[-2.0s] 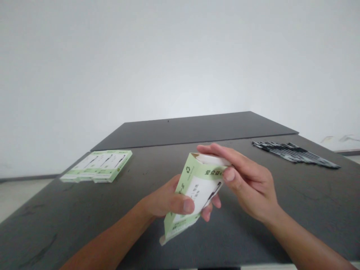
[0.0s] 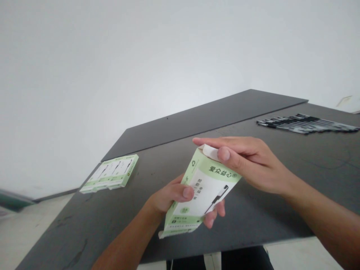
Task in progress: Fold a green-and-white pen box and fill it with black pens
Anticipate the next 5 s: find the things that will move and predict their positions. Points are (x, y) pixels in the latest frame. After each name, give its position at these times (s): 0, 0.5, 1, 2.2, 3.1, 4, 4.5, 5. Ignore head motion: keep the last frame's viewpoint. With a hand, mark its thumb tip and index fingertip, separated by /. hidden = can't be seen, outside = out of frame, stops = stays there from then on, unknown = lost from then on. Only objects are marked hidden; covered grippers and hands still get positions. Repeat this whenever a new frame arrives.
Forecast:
green-and-white pen box: (201, 190) (201, 191) (198, 186) (199, 189) (201, 189) (196, 191) (196, 185) (187, 181)
left hand: (190, 189)/(221, 197) (187, 189)/(221, 197) (187, 179)/(219, 190) (200, 184)/(221, 196) (203, 189)/(222, 196) (191, 178)/(223, 196) (191, 201)/(216, 187) (179, 187)/(209, 181)
right hand: (213, 152)/(194, 144) (218, 159)/(197, 148) (218, 145)/(212, 146) (215, 152)/(198, 151) (222, 152)/(199, 147) (222, 164)/(192, 138) (211, 161)/(202, 152) (220, 164)/(213, 161)

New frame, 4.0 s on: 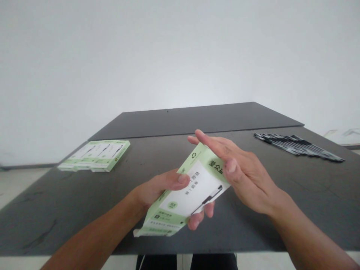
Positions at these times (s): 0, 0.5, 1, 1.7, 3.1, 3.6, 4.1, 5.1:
green-and-white pen box: (188, 189) (190, 183) (181, 177) hidden hidden hidden hidden hidden
left hand: (185, 175)/(213, 200) (181, 199)/(207, 189) (170, 182)/(201, 182) unknown
right hand: (222, 166)/(196, 133) (211, 161)/(204, 149) (219, 166)/(214, 162) unknown

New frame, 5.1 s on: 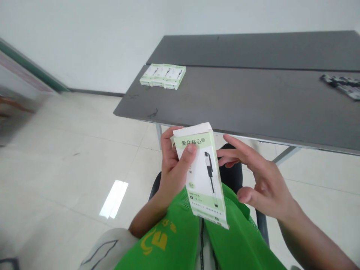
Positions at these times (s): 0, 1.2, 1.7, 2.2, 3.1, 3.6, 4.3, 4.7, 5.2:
green-and-white pen box: (201, 174) (194, 187) (195, 179) (208, 162) (216, 96) (217, 100) (218, 96) (217, 95) (217, 87)
left hand: (193, 146)/(182, 132) (180, 187)/(217, 176) unknown
right hand: (232, 203)/(228, 135) (212, 158)/(211, 135) (209, 172)/(217, 151) (215, 162)/(230, 136) (232, 65)/(227, 71) (226, 79)/(218, 85) (228, 84)/(222, 82) (225, 81)/(220, 82) (229, 79)/(223, 70)

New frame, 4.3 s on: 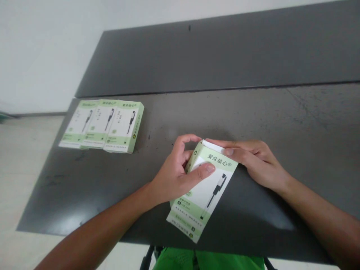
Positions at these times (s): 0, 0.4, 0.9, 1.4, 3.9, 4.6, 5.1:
green-and-white pen box: (205, 185) (203, 188) (199, 198) (201, 191) (195, 183) (195, 160) (186, 143)
left hand: (215, 168)/(201, 143) (217, 174)/(212, 154) (200, 166)/(234, 200) (197, 174)/(225, 176) (199, 147)/(239, 179) (197, 147)/(223, 171) (169, 129)/(198, 123)
right hand: (220, 150)/(207, 144) (215, 153)/(204, 144) (223, 159)/(206, 139) (221, 160)/(221, 151) unknown

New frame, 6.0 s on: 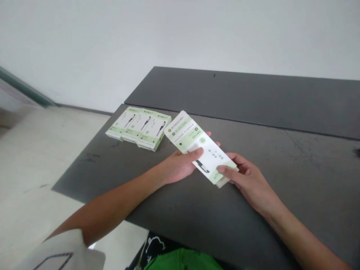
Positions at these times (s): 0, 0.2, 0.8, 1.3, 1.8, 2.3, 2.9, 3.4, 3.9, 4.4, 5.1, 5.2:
green-and-white pen box: (204, 151) (216, 149) (220, 185) (206, 159) (221, 163) (218, 187) (213, 188) (210, 186) (212, 191) (214, 195) (212, 199) (212, 199)
left hand: (201, 147)/(212, 136) (211, 169)/(214, 136) (214, 162)/(237, 188) (194, 136)/(221, 157) (187, 135)/(217, 167) (221, 191)/(208, 151) (213, 178)/(207, 157) (212, 178)/(204, 156) (218, 187)/(211, 162) (221, 188)/(213, 166) (223, 191)/(210, 161) (224, 193)/(210, 160)
right hand: (218, 169)/(217, 160) (236, 150)/(229, 146) (238, 158)/(227, 148) (251, 203)/(257, 139) (230, 176)/(234, 161) (227, 170)/(224, 162) (224, 171)/(243, 149) (224, 169)/(226, 160) (224, 170)/(225, 167) (230, 159)/(220, 154) (221, 164)/(209, 170) (223, 164)/(212, 173)

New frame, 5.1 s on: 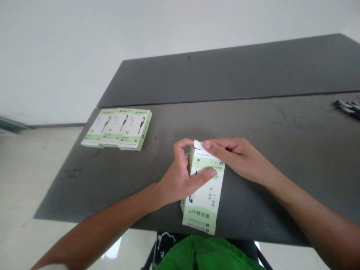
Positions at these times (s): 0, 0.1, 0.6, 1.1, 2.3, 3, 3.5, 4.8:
green-and-white pen box: (204, 184) (204, 184) (204, 186) (199, 180) (195, 177) (191, 176) (191, 176) (185, 164)
left hand: (214, 173)/(196, 146) (215, 175)/(196, 145) (216, 178)/(203, 140) (208, 159)/(199, 140) (199, 153)/(223, 185) (195, 156)/(221, 180) (192, 158)/(219, 183) (179, 130)/(206, 142)
right hand: (205, 146)/(197, 156) (207, 145)/(200, 158) (212, 154)/(198, 148) (207, 156)/(198, 135) (215, 150)/(203, 143) (220, 163)/(203, 142) (219, 172)/(200, 140) (211, 168)/(218, 118)

